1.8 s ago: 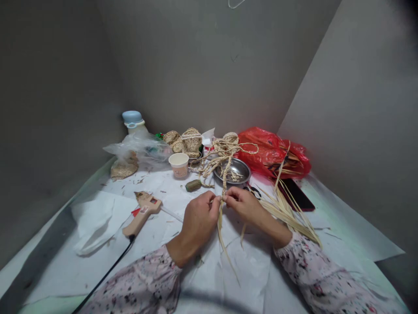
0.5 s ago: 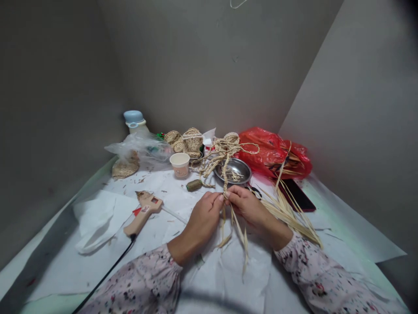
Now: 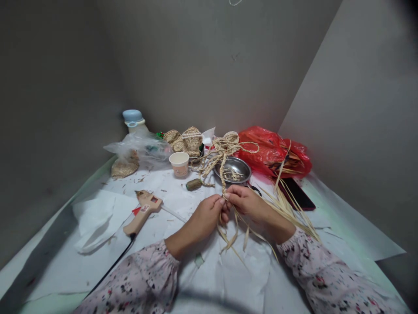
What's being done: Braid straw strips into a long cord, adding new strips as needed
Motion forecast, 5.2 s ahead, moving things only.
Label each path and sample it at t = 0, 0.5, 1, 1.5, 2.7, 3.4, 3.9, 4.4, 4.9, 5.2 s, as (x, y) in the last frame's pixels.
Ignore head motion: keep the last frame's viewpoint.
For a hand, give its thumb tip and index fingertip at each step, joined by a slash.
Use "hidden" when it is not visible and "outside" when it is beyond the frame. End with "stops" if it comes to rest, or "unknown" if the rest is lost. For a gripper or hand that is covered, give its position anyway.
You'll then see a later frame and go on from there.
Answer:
braided straw cord: (223, 181) (225, 182) (218, 183) (213, 182) (211, 179) (212, 181) (214, 181) (218, 179) stops
long straw strip: (282, 167) (282, 167) (282, 167) (282, 167) (237, 205) (200, 238) (219, 246) (228, 247) (216, 244) (209, 245)
left hand: (226, 199)/(228, 210) (226, 199)/(224, 210) (222, 198)/(221, 209) (219, 193)/(213, 203) (219, 193)/(215, 201) (220, 192)/(219, 202) (221, 195)/(218, 206) (224, 197)/(221, 206) (225, 199)/(222, 207) (224, 201)/(221, 207)
right hand: (225, 196)/(227, 203) (227, 198)/(224, 201) (225, 201)/(224, 209) (221, 213)/(213, 210) (231, 205)/(225, 202) (226, 214)/(215, 208) (222, 203)/(220, 202) (225, 199)/(222, 199) (226, 197)/(224, 199) (228, 196)/(224, 196)

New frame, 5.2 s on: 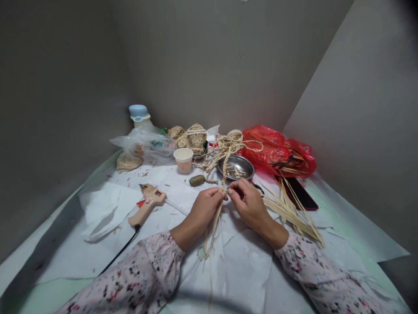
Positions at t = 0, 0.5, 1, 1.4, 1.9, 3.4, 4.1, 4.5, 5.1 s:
right hand: (231, 191)/(228, 192) (229, 193)/(224, 196) (228, 195)/(225, 199) (229, 195)/(228, 198) (230, 193)/(228, 195) (229, 188)/(229, 193) (228, 193)/(225, 196) (228, 193)/(229, 200) (227, 201)/(224, 206)

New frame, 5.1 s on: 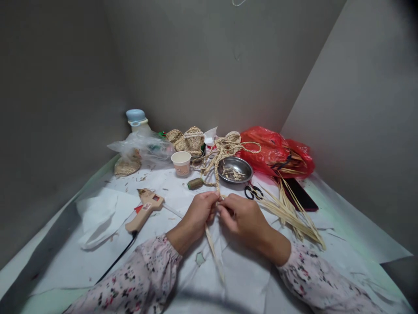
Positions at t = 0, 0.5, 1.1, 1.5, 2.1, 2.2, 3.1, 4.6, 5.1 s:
braided straw cord: (217, 181) (234, 177) (225, 179) (224, 180) (224, 180) (224, 180) (226, 180) (222, 179) (213, 180)
left hand: (223, 193)/(217, 203) (238, 203)/(233, 214) (230, 197)/(229, 206) (228, 199)/(227, 207) (219, 198)/(220, 206) (218, 197)/(219, 205) (228, 211)/(227, 216) (222, 197)/(219, 211) (216, 196)/(215, 206)
right hand: (225, 205)/(223, 210) (231, 188)/(232, 199) (227, 199)/(223, 204) (227, 199)/(224, 203) (227, 199)/(225, 202) (228, 199)/(226, 201) (227, 195)/(226, 198) (226, 197)/(222, 198) (221, 201)/(217, 205)

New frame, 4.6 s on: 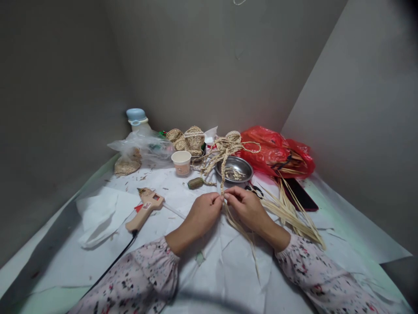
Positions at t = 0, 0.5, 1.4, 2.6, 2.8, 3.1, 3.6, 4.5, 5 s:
braided straw cord: (223, 179) (214, 179) (222, 179) (226, 179) (227, 180) (228, 179) (230, 180) (227, 178) (225, 179)
left hand: (223, 197)/(219, 210) (217, 195)/(216, 205) (224, 193)/(223, 205) (224, 200)/(225, 210) (222, 199)/(222, 209) (221, 197)/(220, 208) (226, 210)/(226, 214) (223, 194)/(226, 201) (229, 198)/(227, 210)
right hand: (227, 196)/(223, 197) (222, 201)/(218, 204) (228, 192)/(224, 197) (227, 199)/(226, 204) (228, 198)/(227, 202) stops

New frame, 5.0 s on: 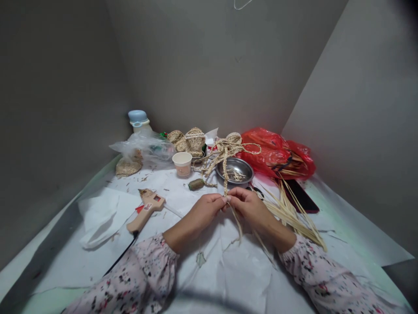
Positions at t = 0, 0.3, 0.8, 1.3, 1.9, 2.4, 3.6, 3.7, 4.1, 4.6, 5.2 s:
braided straw cord: (225, 181) (223, 181) (215, 184) (232, 178) (225, 180) (225, 180) (229, 180) (231, 180) (227, 179) stops
left hand: (229, 199)/(228, 211) (223, 198)/(223, 210) (221, 195)/(215, 204) (230, 201)/(229, 213) (229, 200)/(231, 210) (225, 200)/(227, 210) (233, 216)/(232, 223) (232, 210)/(231, 220) (226, 194)/(227, 203) (229, 195)/(225, 205) (227, 197)/(223, 208)
right hand: (226, 198)/(226, 201) (228, 197)/(226, 199) (222, 209)/(213, 204) (229, 192)/(230, 197) (229, 195)/(229, 206) (229, 199)/(226, 204) (230, 192)/(231, 199) (231, 191)/(232, 198) (228, 193)/(229, 200) stops

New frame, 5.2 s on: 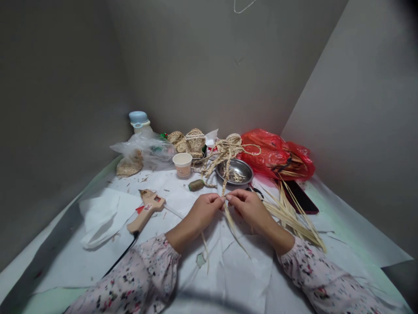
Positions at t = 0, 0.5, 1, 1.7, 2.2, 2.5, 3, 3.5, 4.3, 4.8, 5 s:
braided straw cord: (225, 181) (216, 181) (213, 178) (215, 177) (213, 179) (215, 178) stops
thin straw strip: hidden hidden hidden (263, 205) (214, 234) (211, 232) (216, 234) (214, 240) (205, 235) (208, 239) (214, 242)
left hand: (227, 198)/(222, 209) (222, 195)/(216, 205) (216, 187)/(216, 198) (219, 190)/(219, 201) (219, 191)/(215, 202) (219, 192)/(220, 202) (225, 196)/(223, 205) (223, 194)/(221, 205) (224, 196)/(224, 204) (224, 194)/(222, 202) (222, 194)/(218, 200)
right hand: (228, 197)/(227, 203) (223, 207)/(217, 207) (231, 196)/(229, 193) (259, 171)/(256, 172) (221, 244)/(215, 241) (233, 203)/(229, 199) (229, 196)/(227, 199) (236, 216)/(226, 213) (227, 207)/(218, 202) (227, 206)/(218, 198) (226, 208)/(217, 197)

